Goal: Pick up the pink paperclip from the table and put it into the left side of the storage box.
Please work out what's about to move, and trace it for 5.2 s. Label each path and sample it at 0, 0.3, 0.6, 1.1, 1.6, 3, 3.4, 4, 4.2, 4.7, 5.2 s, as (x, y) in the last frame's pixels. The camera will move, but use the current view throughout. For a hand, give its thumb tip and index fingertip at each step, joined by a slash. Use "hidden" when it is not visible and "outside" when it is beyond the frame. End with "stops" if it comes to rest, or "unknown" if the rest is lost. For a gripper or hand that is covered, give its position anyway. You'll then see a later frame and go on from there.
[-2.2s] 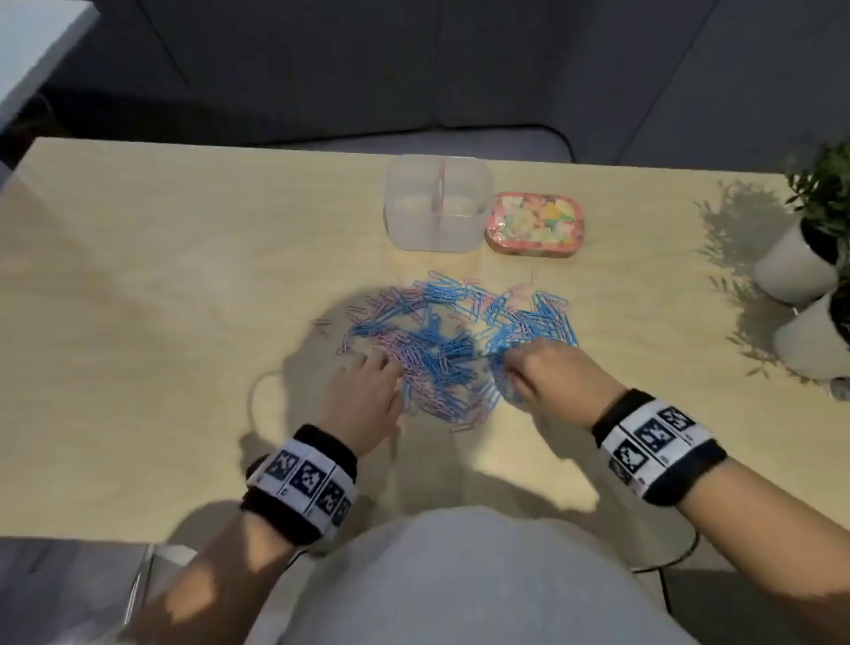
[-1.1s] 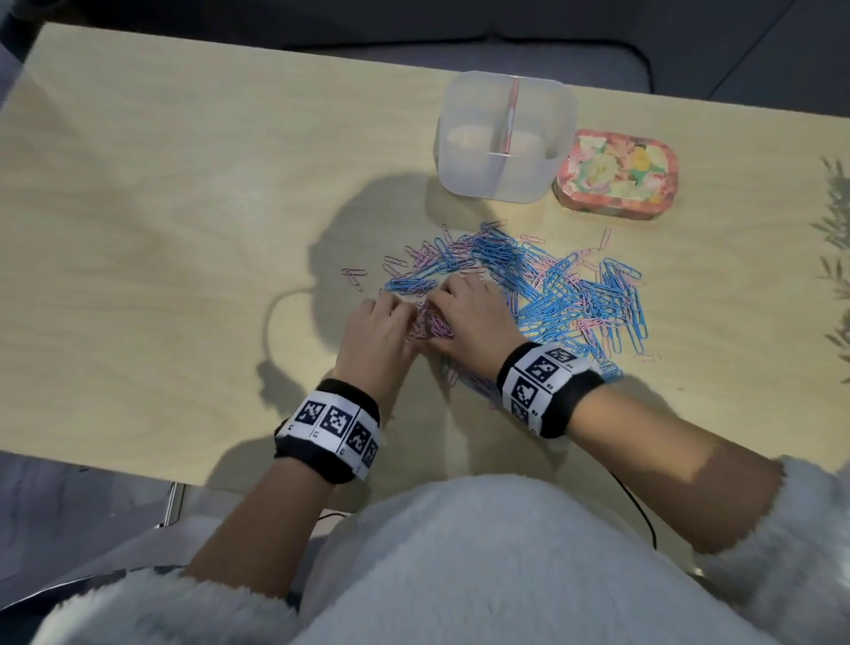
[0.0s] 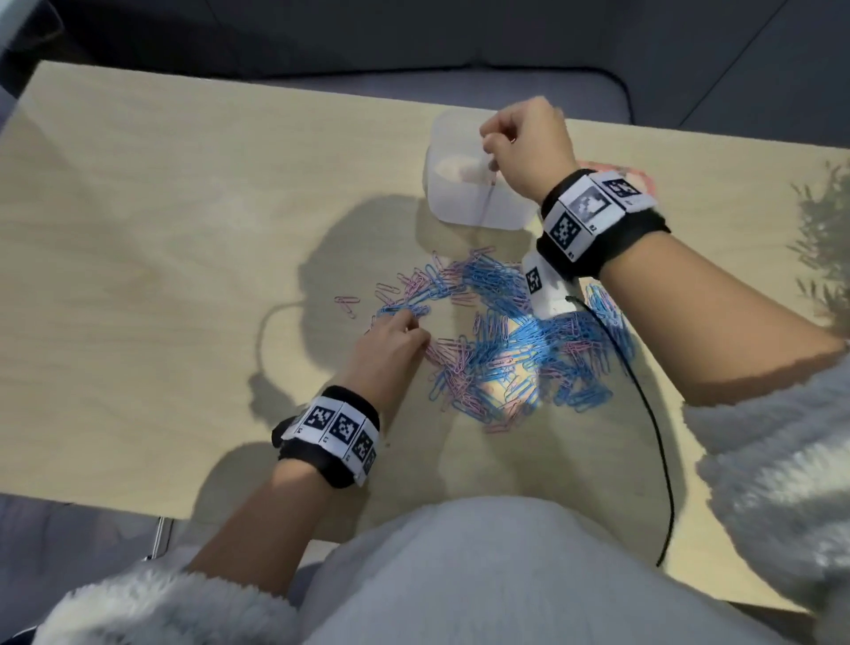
bunch of pink paperclips: (443, 209) (449, 173) (449, 173) (449, 173) hidden hidden hidden hidden hidden hidden hidden
bunch of pink paperclips: hidden hidden hidden hidden hidden (401, 290) (401, 290) (401, 290) (398, 301) (390, 330) (401, 339)
left hand: (420, 345)/(425, 344) (424, 352)/(417, 358) (419, 363)/(415, 358) (430, 309)/(424, 310) (456, 155)/(449, 154) (395, 371)/(386, 364) (373, 334)/(363, 314) (391, 356)/(364, 301) (387, 356)/(373, 305) (388, 355)/(372, 299) (395, 355)/(394, 318)
right hand: (497, 137)/(482, 147) (458, 336)/(450, 333) (508, 338)/(498, 338) (474, 349)/(464, 346) (486, 345)/(477, 346) (439, 332)/(436, 330) (445, 285)/(437, 284) (436, 274)/(437, 262) (418, 324)/(408, 313) (399, 312)/(384, 297) (404, 365)/(409, 324)

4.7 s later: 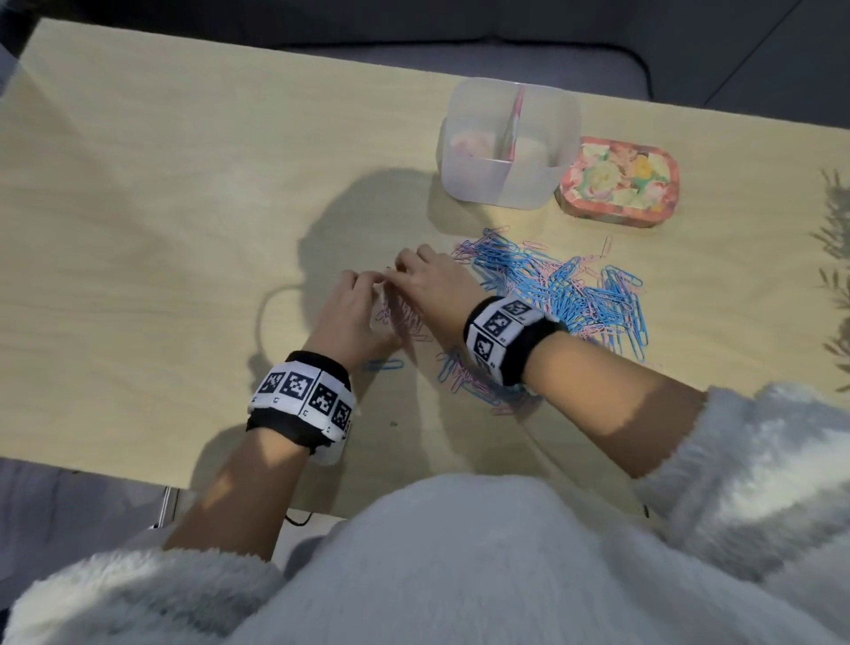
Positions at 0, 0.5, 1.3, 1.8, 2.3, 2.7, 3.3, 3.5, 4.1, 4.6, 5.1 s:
bunch of pink paperclips: (400, 309) (411, 318) (468, 161) hidden hidden hidden hidden hidden hidden hidden hidden
left hand: (397, 334)/(382, 277) (404, 334)/(403, 297) (405, 300)/(400, 299) (429, 251)/(429, 245) (468, 115)/(468, 118) (453, 237)/(456, 233) (459, 262)/(461, 261) (436, 277)/(440, 277) (445, 285)/(448, 283) (421, 322)/(412, 292) (435, 322)/(438, 302)
right hand: (409, 290)/(394, 275) (413, 344)/(418, 304) (471, 170)/(469, 178) (519, 113)/(494, 118) (508, 262)/(487, 250) (542, 267)/(525, 266) (524, 247)/(518, 245) (537, 250)/(523, 249) (524, 235)/(514, 233) (435, 307)/(428, 304) (455, 310)/(448, 308)

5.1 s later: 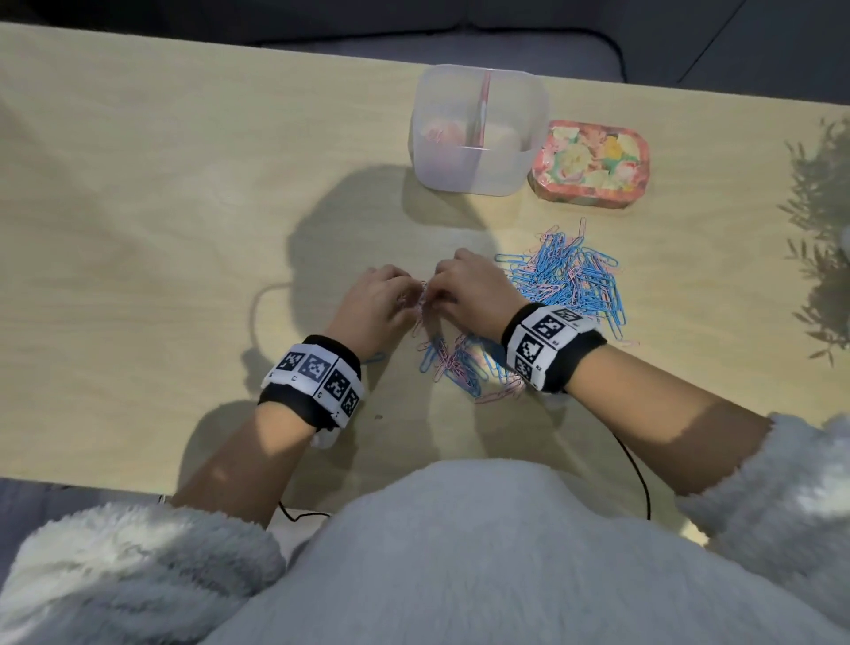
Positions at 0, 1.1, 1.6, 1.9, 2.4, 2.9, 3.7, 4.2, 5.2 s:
bunch of pink paperclips: (422, 297) (413, 303) (426, 293) (453, 181) hidden hidden hidden hidden hidden
left hand: (415, 313)/(417, 293) (412, 314)/(407, 295) (405, 298)/(409, 298) (406, 294)/(410, 294) (426, 182)/(432, 176) (477, 116)/(469, 120) (432, 342)/(425, 340) (407, 333)/(404, 323) (435, 385)/(425, 377)
right hand: (434, 299)/(427, 298) (427, 311)/(416, 293) (446, 287)/(446, 289) (455, 188)/(459, 195) (477, 108)/(463, 117) (500, 247)/(488, 245) (470, 307)/(469, 309) (503, 364)/(497, 364) (451, 365)/(455, 352)

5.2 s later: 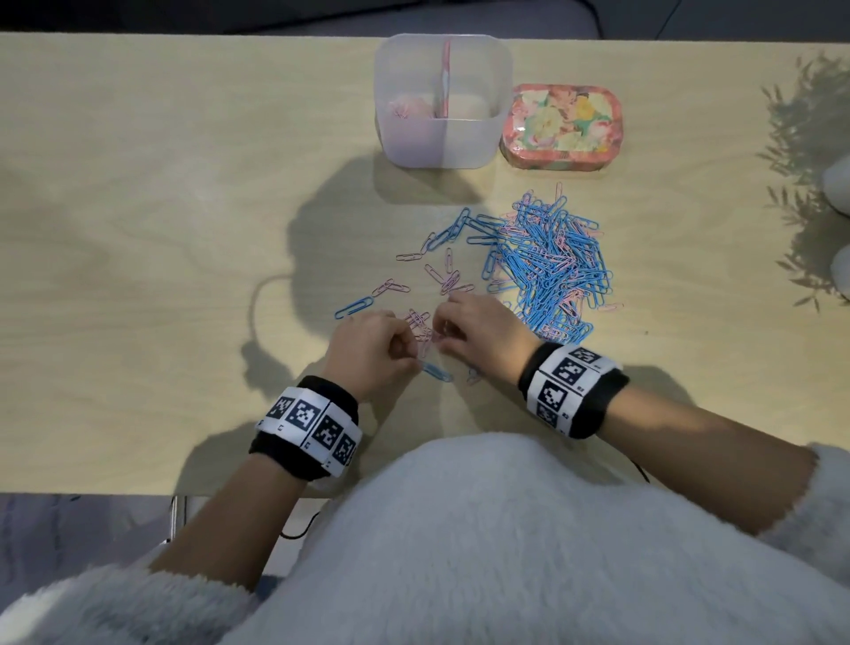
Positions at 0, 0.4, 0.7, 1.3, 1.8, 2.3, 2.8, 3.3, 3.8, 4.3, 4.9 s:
bunch of pink paperclips: (421, 330) (429, 307) (429, 307) (429, 307) (423, 303) (428, 295) (428, 293) (407, 74) hidden hidden hidden
small bunch of pink paperclips: hidden hidden hidden hidden hidden hidden (419, 289) (408, 258) (402, 82) hidden hidden
small cluster of pink paperclips: hidden hidden hidden hidden hidden hidden hidden (402, 297) (402, 297) (402, 297) (421, 304)
left hand: (422, 365)/(411, 358) (429, 353)/(406, 345) (427, 316)/(411, 317) (353, 305)/(353, 296) (414, 301)/(408, 285) (431, 316)/(434, 294) (413, 292)/(417, 286) (411, 262)/(411, 254) (405, 98)/(400, 86) (415, 173)/(417, 163) (412, 309)/(411, 299)
right hand: (436, 344)/(440, 331) (462, 270)/(458, 264) (449, 252)/(431, 245) (438, 277)/(415, 267) (456, 301)/(442, 294) (441, 297)/(438, 290) (447, 283)/(448, 282) (422, 103)/(433, 97) (464, 94)/(441, 101) (477, 291)/(474, 285) (460, 320)/(451, 313)

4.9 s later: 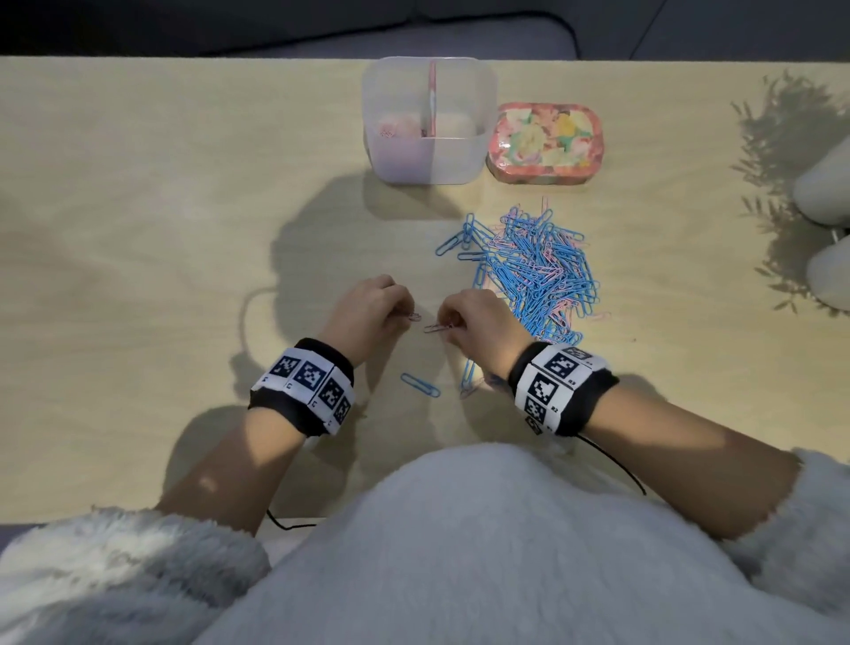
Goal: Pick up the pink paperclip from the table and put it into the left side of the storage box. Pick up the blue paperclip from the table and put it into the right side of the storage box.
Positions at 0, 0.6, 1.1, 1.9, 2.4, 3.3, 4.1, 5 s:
few pink paperclips: (436, 327) (429, 332) (434, 182) hidden hidden hidden hidden hidden
left hand: (404, 322)/(403, 313) (404, 315)/(402, 309) (403, 297)/(396, 296) (378, 310)/(395, 308) (381, 131)/(390, 126) (468, 363)/(472, 365) (494, 385)/(479, 373) (507, 381)/(495, 363)
right hand: (453, 332)/(443, 326) (449, 328)/(438, 329) (441, 189)/(437, 189) (480, 228)/(464, 226) (511, 269)/(492, 266) (526, 374)/(524, 366) (555, 373)/(561, 368) (533, 369)/(535, 369)

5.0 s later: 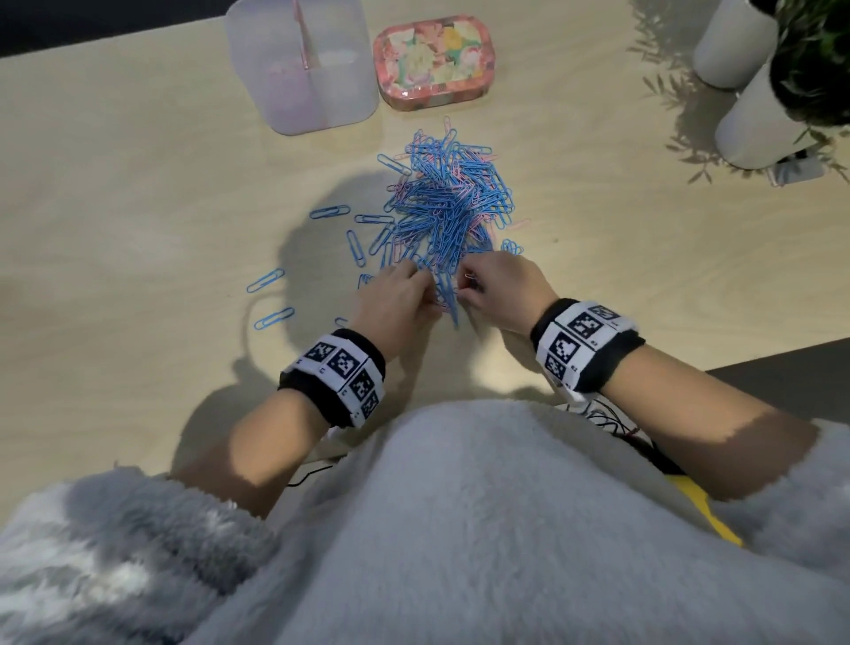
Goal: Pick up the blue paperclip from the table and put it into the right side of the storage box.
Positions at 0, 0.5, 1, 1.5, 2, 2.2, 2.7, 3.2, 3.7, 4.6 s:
handful of pink paperclips: (464, 281) (536, 238) (531, 242) (526, 246) (512, 237) (506, 234) (493, 225) (523, 228) (514, 240) hidden
few pink paperclips: (436, 301) hidden hidden hidden hidden hidden hidden (370, 251) (376, 264) hidden
left hand: (439, 305)/(426, 291) (413, 292)/(404, 294) (348, 248)/(345, 271) (390, 257)/(364, 280) (368, 261)/(361, 289) (399, 261)/(393, 273) (388, 279)/(381, 281) (373, 229)/(375, 250) (393, 264)/(393, 268) (376, 259)/(369, 260)
right hand: (463, 289)/(466, 289) (529, 248)/(527, 245) (484, 251)/(491, 255) (523, 227)/(518, 223) (511, 240)/(527, 253) (497, 230)/(504, 233) (481, 233)/(489, 238) (523, 220)/(526, 225) (513, 210)/(506, 232) (460, 200)/(457, 202)

